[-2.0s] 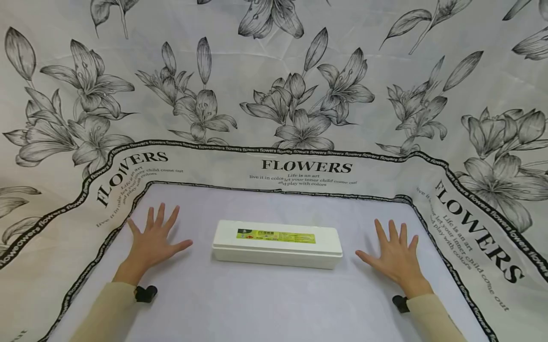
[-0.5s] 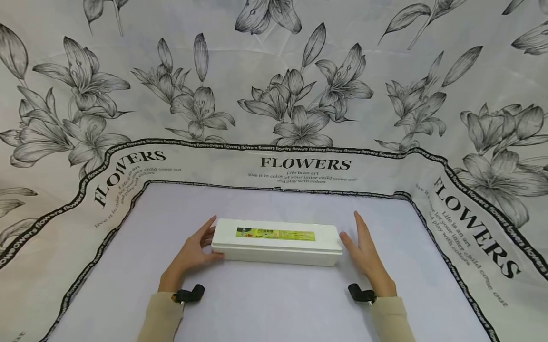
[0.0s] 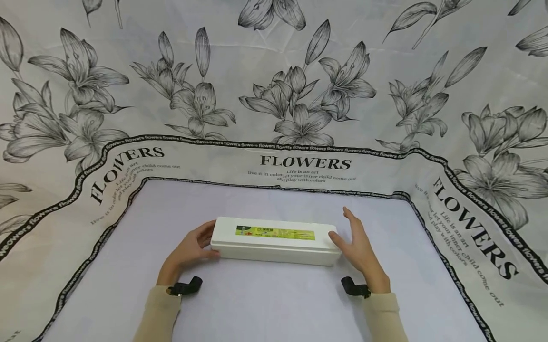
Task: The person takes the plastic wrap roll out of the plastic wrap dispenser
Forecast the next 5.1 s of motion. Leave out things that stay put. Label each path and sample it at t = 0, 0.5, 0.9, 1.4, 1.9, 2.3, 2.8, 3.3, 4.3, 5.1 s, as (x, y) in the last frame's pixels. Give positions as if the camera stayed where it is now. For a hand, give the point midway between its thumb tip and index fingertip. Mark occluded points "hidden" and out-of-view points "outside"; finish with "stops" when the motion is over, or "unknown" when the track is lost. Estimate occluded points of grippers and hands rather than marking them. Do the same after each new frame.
right hand: (344, 219) (329, 225) (327, 226) (323, 228) (318, 232) (318, 233) (317, 236) (318, 239) (318, 239) (323, 236)

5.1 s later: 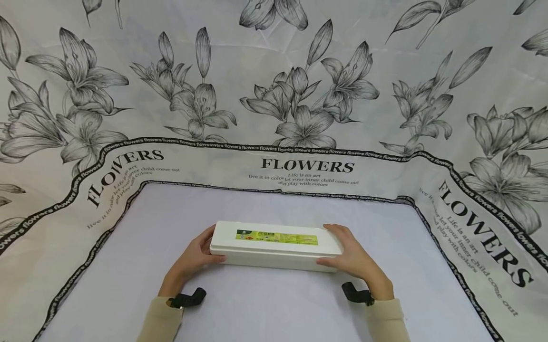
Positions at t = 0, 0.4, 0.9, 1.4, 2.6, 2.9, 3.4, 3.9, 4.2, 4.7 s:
white dispenser lid with yellow-green label: (277, 237) (276, 238) (276, 237) (276, 235) (282, 228) (285, 225) (290, 223) (300, 219) (307, 218) (318, 216)
right hand: (326, 241) (325, 242) (324, 243) (325, 241) (330, 238) (335, 236) (339, 235) (347, 233) (354, 232) (363, 232)

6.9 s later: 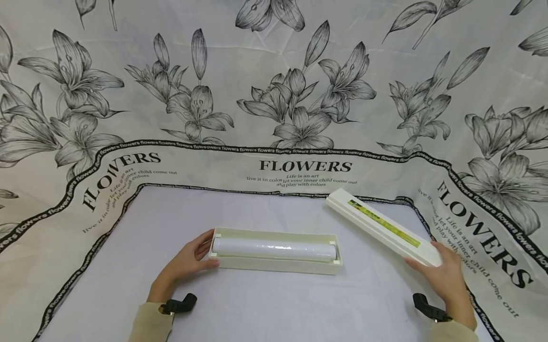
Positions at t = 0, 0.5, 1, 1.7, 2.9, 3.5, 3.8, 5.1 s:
right hand: (428, 248) (429, 249) (429, 254) (427, 257) (425, 258) (425, 248) (415, 239) (347, 241)

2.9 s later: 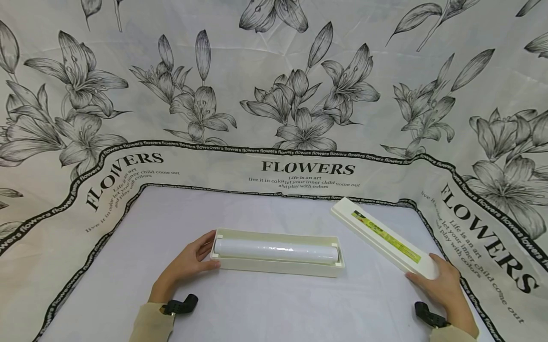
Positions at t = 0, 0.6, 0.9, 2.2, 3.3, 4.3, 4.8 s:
right hand: (428, 261) (429, 251) (419, 242) (349, 243) (331, 250) stops

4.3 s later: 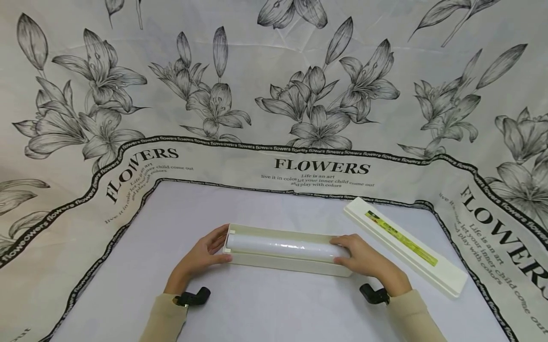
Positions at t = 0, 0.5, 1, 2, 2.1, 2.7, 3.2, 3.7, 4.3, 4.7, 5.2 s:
plastic wrap roll: (289, 247) (289, 247) (289, 248) (289, 248) (289, 249) (290, 249) (291, 249) (299, 242) (313, 231) (326, 225) (343, 224)
right hand: (338, 250) (340, 249) (342, 253) (335, 253) (334, 253) (333, 252) (336, 254) (345, 251) (358, 243) (370, 241) (384, 243)

